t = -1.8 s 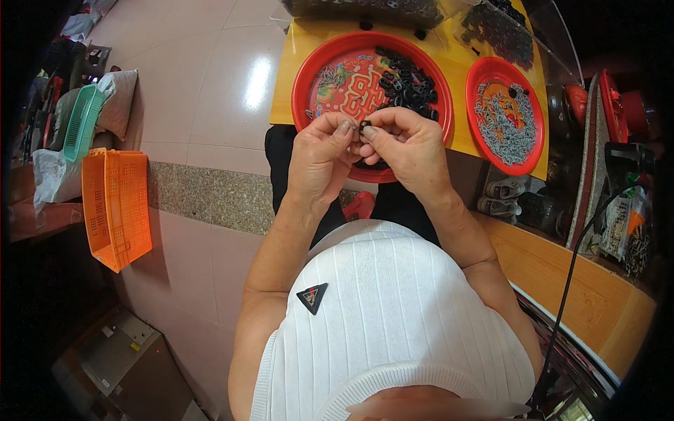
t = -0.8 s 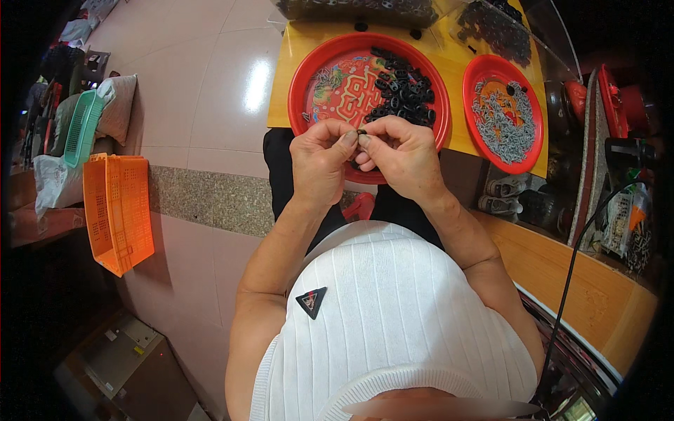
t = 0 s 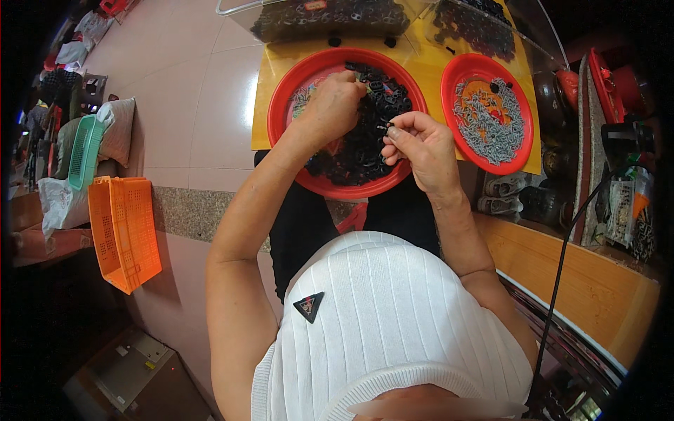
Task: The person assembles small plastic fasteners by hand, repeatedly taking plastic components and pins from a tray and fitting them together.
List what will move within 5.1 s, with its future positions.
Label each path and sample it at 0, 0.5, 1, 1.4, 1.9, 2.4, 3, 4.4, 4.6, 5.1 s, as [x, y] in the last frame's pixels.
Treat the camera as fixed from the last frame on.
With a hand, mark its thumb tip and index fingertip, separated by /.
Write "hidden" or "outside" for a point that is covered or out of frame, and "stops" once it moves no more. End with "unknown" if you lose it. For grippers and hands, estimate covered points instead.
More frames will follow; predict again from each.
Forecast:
small black plastic insert: [390, 125] [379, 128] [341, 147] [339, 147] [343, 145] [340, 151] [337, 158] hidden hidden hidden
small metal pin: [381, 127] [373, 130] [336, 150] hidden hidden hidden hidden hidden hidden hidden
black oval plastic shell: hidden [340, 124] [323, 154] [316, 154] [318, 156] [325, 158] [329, 160] hidden hidden hidden
left hand: [351, 107]/[361, 97] [342, 129]/[343, 123] [329, 160]/[324, 144] [317, 157]/[310, 144] [317, 163]/[316, 146] [327, 167]/[325, 146] [329, 169]/[326, 147] [309, 157]/[304, 141] [319, 138]/[317, 126] [333, 119]/[331, 109]
right hand: [392, 129]/[388, 125] [384, 132]/[379, 126] [347, 150]/[342, 144] [345, 149]/[340, 143] [346, 148]/[343, 145] [342, 154]/[342, 152] [341, 156]/[339, 153] outside [385, 71]/[384, 70] [363, 85]/[359, 79]

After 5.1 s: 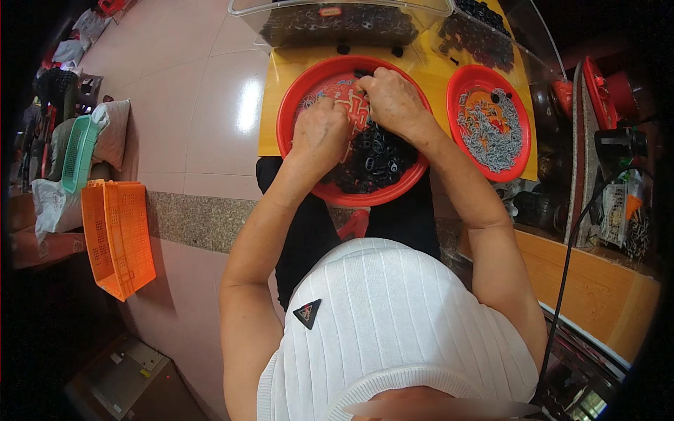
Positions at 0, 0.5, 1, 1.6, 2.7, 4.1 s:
small black plastic insert: hidden hidden [352, 132] [332, 131] [337, 127] [342, 143]
small metal pin: hidden hidden [318, 131] [326, 130] [324, 138] [336, 144]
left hand: [340, 127]/[338, 117] [324, 118]/[325, 112] [314, 132]/[314, 129] [325, 131]/[325, 129] [320, 140]/[319, 136] [330, 146]/[335, 140]
right hand: [370, 93]/[365, 87] [363, 103]/[357, 94] [354, 131]/[350, 129] [333, 126]/[330, 133] [341, 125]/[338, 128] [347, 147]/[346, 145]

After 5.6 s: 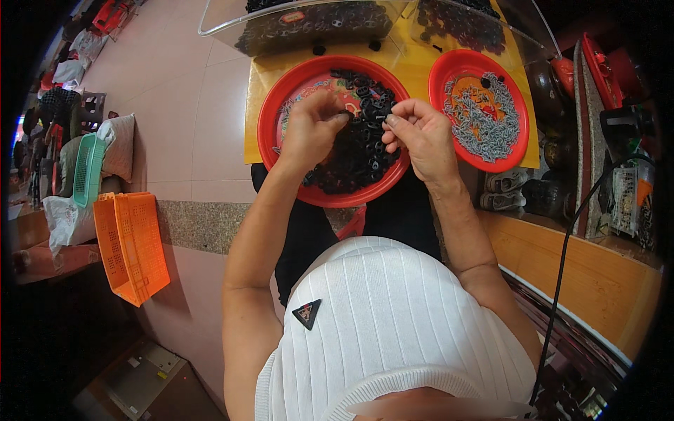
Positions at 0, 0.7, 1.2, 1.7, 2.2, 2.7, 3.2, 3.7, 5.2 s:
small black plastic insert: [388, 117] [330, 124] [334, 118] [322, 143] [323, 150] [324, 156] [322, 159] [320, 163] hidden
small metal pin: [380, 118] [352, 119] [330, 121] [316, 146] hidden hidden hidden hidden hidden
black oval plastic shell: [347, 114] [313, 134] [306, 147] [310, 155] [306, 158] [309, 162] [313, 162] [314, 165] hidden
left hand: [345, 118]/[343, 110] [312, 136]/[312, 123] [303, 155]/[302, 133] [309, 161]/[310, 142] [303, 165]/[304, 143] [310, 172]/[307, 149] [316, 171]/[313, 151] [315, 173]/[312, 154] [285, 168]/[279, 151]
right hand: [389, 117]/[388, 116] [333, 126]/[337, 123] [336, 121]/[338, 118] [328, 141]/[322, 136] [324, 152]/[324, 149] [326, 158]/[328, 156] [325, 160]/[325, 159] [323, 161]/[322, 159] outside

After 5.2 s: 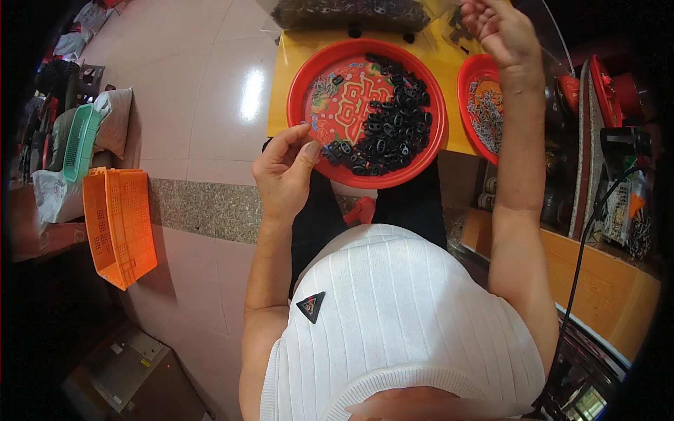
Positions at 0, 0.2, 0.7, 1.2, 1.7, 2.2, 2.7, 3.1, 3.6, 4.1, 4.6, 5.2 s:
small black plastic insert: [337, 80] [337, 80] [345, 88] [354, 96] [363, 104] [344, 135] [342, 133] [340, 136] [340, 134] [346, 137] [376, 114] [426, 107]
small metal pin: hidden hidden hidden hidden hidden [339, 131] [326, 127] [330, 131] [333, 133] [339, 136] [364, 116] [412, 109]
left hand: [309, 147]/[302, 130] [308, 146]/[303, 132] [310, 112]/[311, 103] [319, 107]/[318, 100] [325, 123]/[327, 111] [338, 132]/[338, 123] [320, 132]/[320, 127] [321, 135]/[318, 129] [325, 137]/[320, 129] [335, 138]/[324, 128] [350, 114]/[348, 104] [376, 82]/[376, 73]
right hand: outside/[468, 4] [382, 59]/[379, 55] [333, 84]/[332, 76] [335, 87]/[335, 78] [367, 106]/[359, 101] [349, 131]/[347, 125] [346, 135]/[341, 130] [345, 141]/[346, 136] [345, 139]/[347, 134] [350, 141]/[354, 137] [374, 122]/[377, 119] [421, 113]/[421, 109]

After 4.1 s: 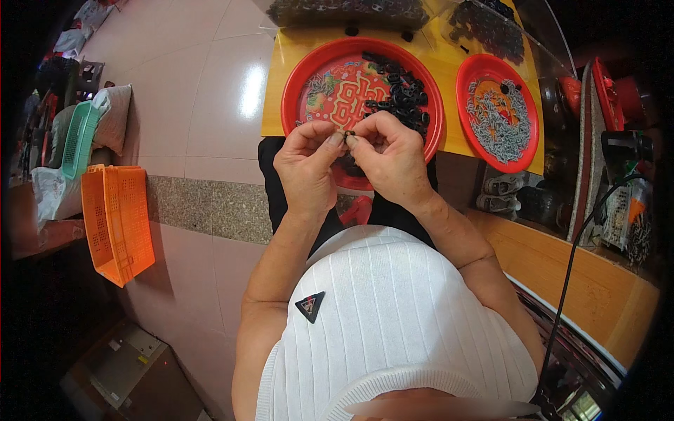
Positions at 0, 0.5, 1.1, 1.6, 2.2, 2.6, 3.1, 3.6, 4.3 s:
small black plastic insert: [350, 135] [380, 113] [432, 109] [393, 114] [348, 131] [354, 128] [357, 137] [351, 142] hidden
small metal pin: [343, 133] [370, 114] [419, 109] [383, 115] hidden hidden hidden hidden hidden
black oval plastic shell: hidden hidden hidden [363, 121] [331, 138] [331, 138] [340, 143] [344, 145] [349, 148]
left hand: [338, 135]/[328, 124] [356, 111]/[354, 100] [385, 79]/[386, 71] [365, 126]/[360, 113] [334, 140]/[328, 131] [331, 146]/[330, 125] [340, 154]/[338, 128] [343, 155]/[343, 131] [350, 157]/[352, 135]
right hand: [354, 139]/[359, 135] [380, 120]/[383, 117] [429, 114]/[429, 110] [396, 114]/[390, 107] [356, 128]/[349, 122] [358, 129]/[358, 125] [359, 140]/[359, 136] [355, 145]/[354, 139] [357, 146]/[355, 141]

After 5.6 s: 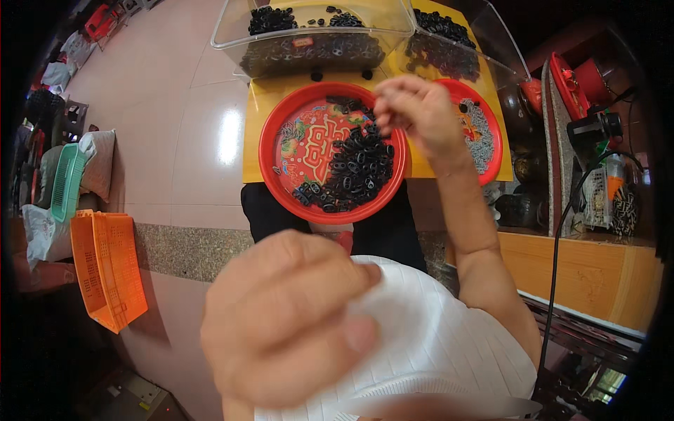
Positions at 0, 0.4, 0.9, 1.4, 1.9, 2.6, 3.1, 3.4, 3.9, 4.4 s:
small metal pin: hidden hidden hidden hidden hidden hidden [270, 166] [288, 167] [284, 167] [300, 168]
right hand: [386, 83]/[373, 87] [341, 140]/[334, 142] [345, 119]/[346, 115] [350, 127]/[343, 123] [357, 133]/[343, 126] [349, 143]/[342, 142] [331, 136]/[328, 133] [322, 150]/[316, 142] [329, 147]/[324, 139] [323, 166]/[319, 163]

